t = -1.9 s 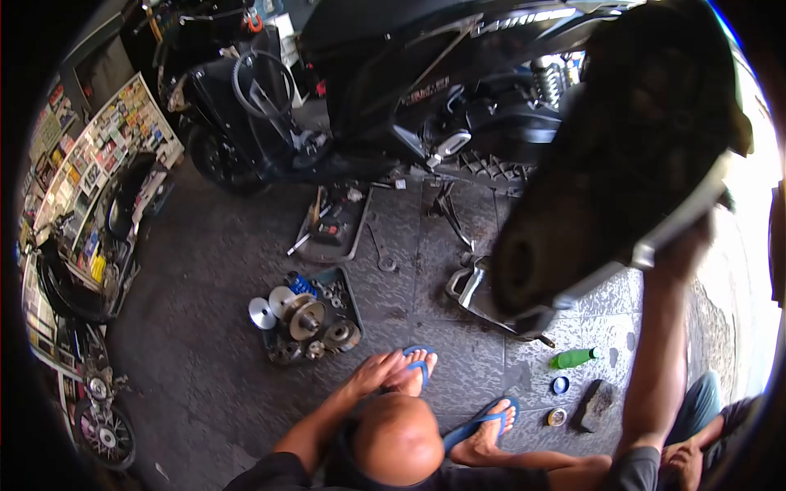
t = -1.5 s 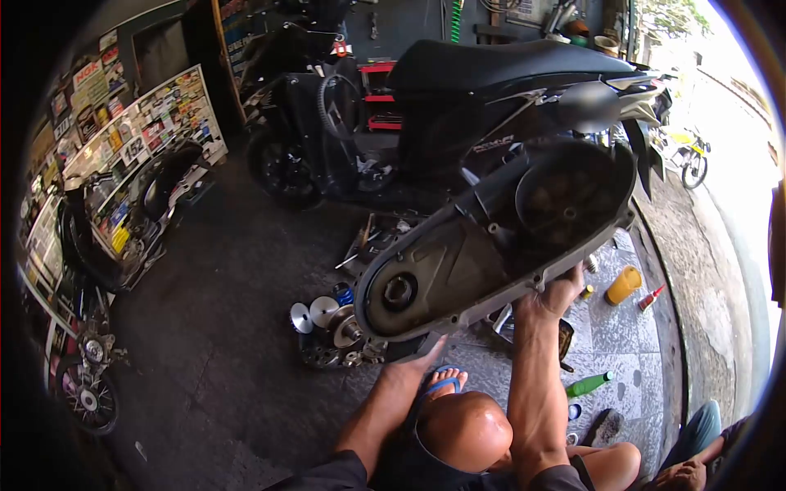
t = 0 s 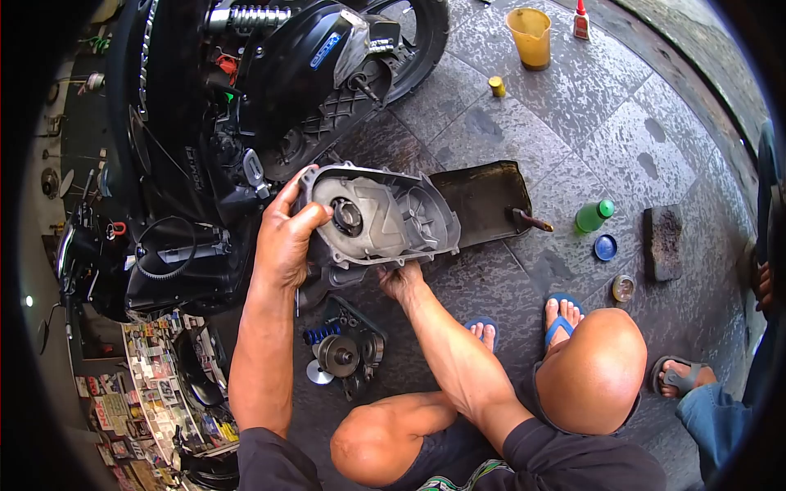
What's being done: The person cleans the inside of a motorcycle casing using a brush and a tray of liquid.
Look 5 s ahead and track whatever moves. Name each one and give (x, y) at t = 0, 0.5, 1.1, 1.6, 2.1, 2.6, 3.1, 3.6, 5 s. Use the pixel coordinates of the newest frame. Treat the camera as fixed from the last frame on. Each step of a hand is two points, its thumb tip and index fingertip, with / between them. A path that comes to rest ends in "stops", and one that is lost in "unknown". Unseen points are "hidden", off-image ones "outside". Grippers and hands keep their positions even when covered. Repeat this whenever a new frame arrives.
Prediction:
grey metal motorcycle transmission casing: (381, 218) (394, 208) (389, 230) (382, 219) (390, 195) (390, 197) (386, 197) (383, 197) (390, 194)
paintbrush with purple and yellow handle: (529, 221) (529, 221) (522, 224) (506, 214) (505, 206) (399, 145) (406, 156) (465, 191) (433, 170)
left hand: (326, 206)/(321, 167) (343, 175)/(341, 151) (339, 160)/(322, 147) (326, 160)/(316, 154) (319, 136)/(332, 132) (322, 141)/(330, 132) (335, 145)/(338, 135) (336, 141)/(340, 133) (343, 140)/(345, 128)
right hand: (399, 237)/(391, 233) (405, 255)/(389, 261) (533, 219)/(542, 212) (505, 216)/(503, 210) (505, 210)/(503, 204) (409, 156)/(401, 146) (416, 163)/(409, 154) (470, 196)/(468, 190) (444, 178)/(440, 168)

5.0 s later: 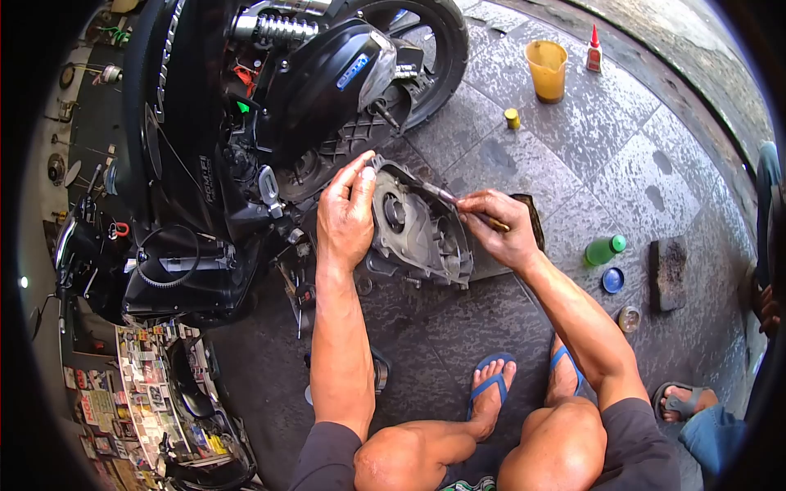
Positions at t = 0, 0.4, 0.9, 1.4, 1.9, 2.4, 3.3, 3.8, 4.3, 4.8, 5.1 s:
paintbrush with purple and yellow handle: (457, 203) (456, 204) (493, 233) (459, 207) (486, 217) (475, 214) (460, 214) (478, 218) (466, 217) stops
left hand: (371, 167)/(372, 154) (371, 168)/(374, 156) (362, 171)/(367, 157) (366, 171)/(370, 156) (366, 172)/(372, 155) (366, 171)/(371, 155) (350, 177)/(360, 160) (354, 180)/(363, 161) (352, 186)/(365, 163) (359, 188)/(372, 164) (361, 185)/(372, 161)
right hand: (467, 212)/(465, 201) (462, 212)/(460, 202) (494, 234)/(493, 227) (467, 215)/(463, 206) (492, 224)/(488, 214) (479, 221)/(474, 211) (471, 230)/(461, 221) (487, 233)/(482, 223) (474, 228)/(465, 220) (465, 222)/(463, 217) (475, 218)/(473, 213)

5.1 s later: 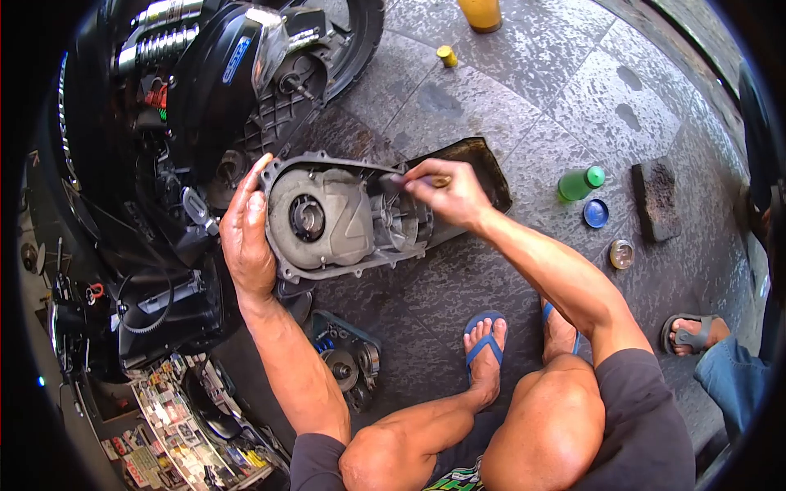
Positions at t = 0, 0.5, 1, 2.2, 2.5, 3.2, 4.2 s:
grey metal motorcycle transmission casing: (348, 217) (333, 215) (327, 219) (338, 214) (336, 214) (327, 219) (334, 221)
paintbrush with purple and yellow handle: (413, 182) (420, 185) (425, 184) (413, 190) (416, 214) (456, 199) (391, 174)
right hand: (415, 178)/(413, 172) (434, 202)/(426, 194) (441, 200)/(429, 192) (427, 209)/(418, 200) (422, 215)/(416, 207) (457, 207)/(454, 199) (407, 164)/(407, 161)

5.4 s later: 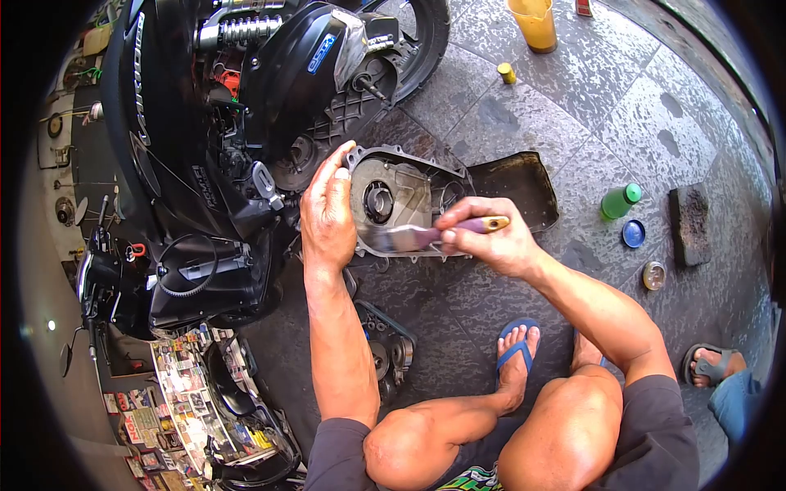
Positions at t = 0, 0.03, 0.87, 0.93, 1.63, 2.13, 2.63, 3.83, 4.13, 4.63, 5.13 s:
grey metal motorcycle transmission casing: (408, 203) (407, 202) (408, 198) (405, 198) (414, 198) (420, 204) (423, 208) (418, 207) (417, 206) stops
paintbrush with purple and yellow handle: (436, 233) (447, 233) (432, 235) (439, 233) (442, 234) (504, 196) (439, 162) (454, 208) (457, 224) (470, 234) (470, 200)
left hand: (339, 165)/(351, 143) (339, 165)/(351, 144) (342, 162)/(353, 141) (339, 165)/(350, 143) (365, 160)/(370, 138) (368, 158)/(373, 134) (373, 163)/(376, 137) (365, 157)/(370, 133) (359, 164)/(364, 142) (360, 164)/(367, 143) (358, 157)/(365, 136)
right hand: (453, 231)/(447, 224) (458, 233)/(453, 227) (437, 230)/(433, 222) (446, 231)/(443, 225) (454, 243)/(450, 228) (503, 197)/(502, 189) (433, 152)/(445, 158) (461, 222)/(456, 200) (475, 238)/(466, 223) (475, 236)/(470, 227) (482, 190)/(478, 187)

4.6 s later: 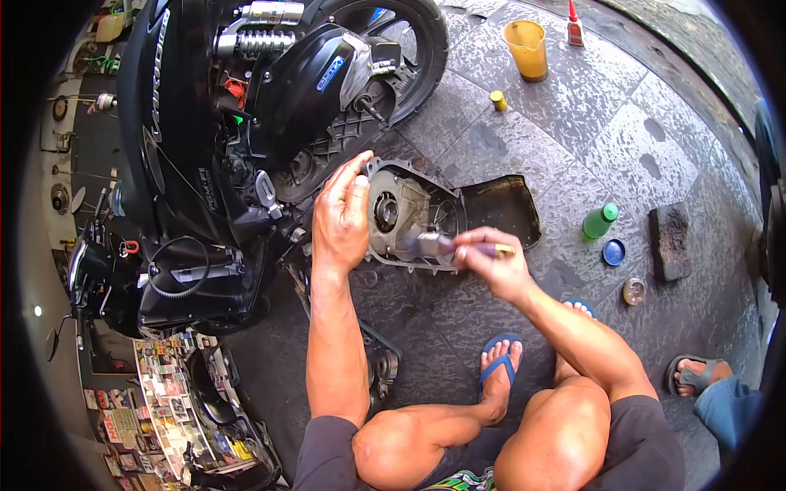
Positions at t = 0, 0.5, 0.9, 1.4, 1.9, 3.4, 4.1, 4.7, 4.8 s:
grey metal motorcycle transmission casing: (413, 216) (414, 215) (411, 215) (413, 218) (410, 218) (431, 259) (440, 249) (424, 235) (423, 234)
paintbrush with purple and yellow handle: (457, 247) (458, 216) (504, 219) (461, 194) (476, 249) (388, 197) (480, 209) (519, 204) (513, 212)
left hand: (361, 178)/(369, 160) (360, 172)/(367, 154) (354, 173)/(361, 156) (356, 174)/(362, 156) (356, 171)/(363, 153) (371, 176)/(369, 156) (386, 161)/(383, 144) (359, 155)/(359, 143) (356, 156)/(355, 144)
right hand: (461, 249)/(457, 241) (469, 207)/(466, 206) (494, 219)/(496, 213) (472, 187)/(466, 185) (478, 244)/(478, 241) (382, 213)/(400, 213) (486, 184)/(498, 191) (510, 200)/(518, 196) (506, 206)/(514, 203)

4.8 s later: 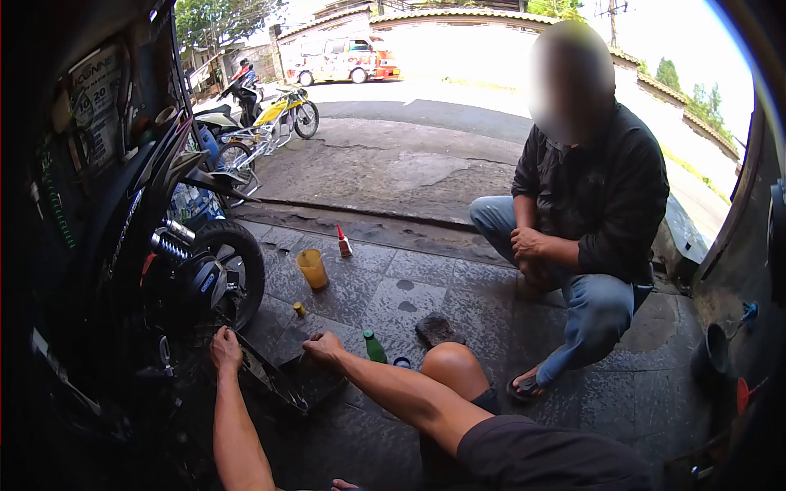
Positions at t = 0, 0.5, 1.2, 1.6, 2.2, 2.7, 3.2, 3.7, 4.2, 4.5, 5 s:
grey metal motorcycle transmission casing: (268, 373) (265, 379) (270, 370) (270, 369) (268, 369) (266, 369) (261, 366) (263, 365) (264, 360) (265, 358) (276, 353)
paintbrush with purple and yellow handle: (309, 345) (312, 353) (319, 354) (318, 356) (328, 370) (324, 374) (329, 368) (306, 357) (258, 356) (268, 361) (286, 367)
left hand: (227, 326)/(224, 323) (225, 328)/(223, 326) (230, 323)/(228, 321) (233, 322)/(231, 318) (229, 326)/(227, 322) (226, 328)/(225, 324) (229, 331)/(227, 327) (224, 328)/(225, 322) (223, 326)/(227, 321) (229, 330)/(232, 323) (249, 330)/(249, 322)
right hand: (304, 341)/(309, 342) (306, 349)/(312, 353) (311, 348)/(317, 354) (312, 349)/(314, 356) (320, 362)/(323, 366) (317, 366)/(322, 366) (327, 365)/(330, 364) (305, 351)/(301, 351) (264, 353)/(256, 350) (271, 360)/(262, 358) (289, 369)/(280, 368)

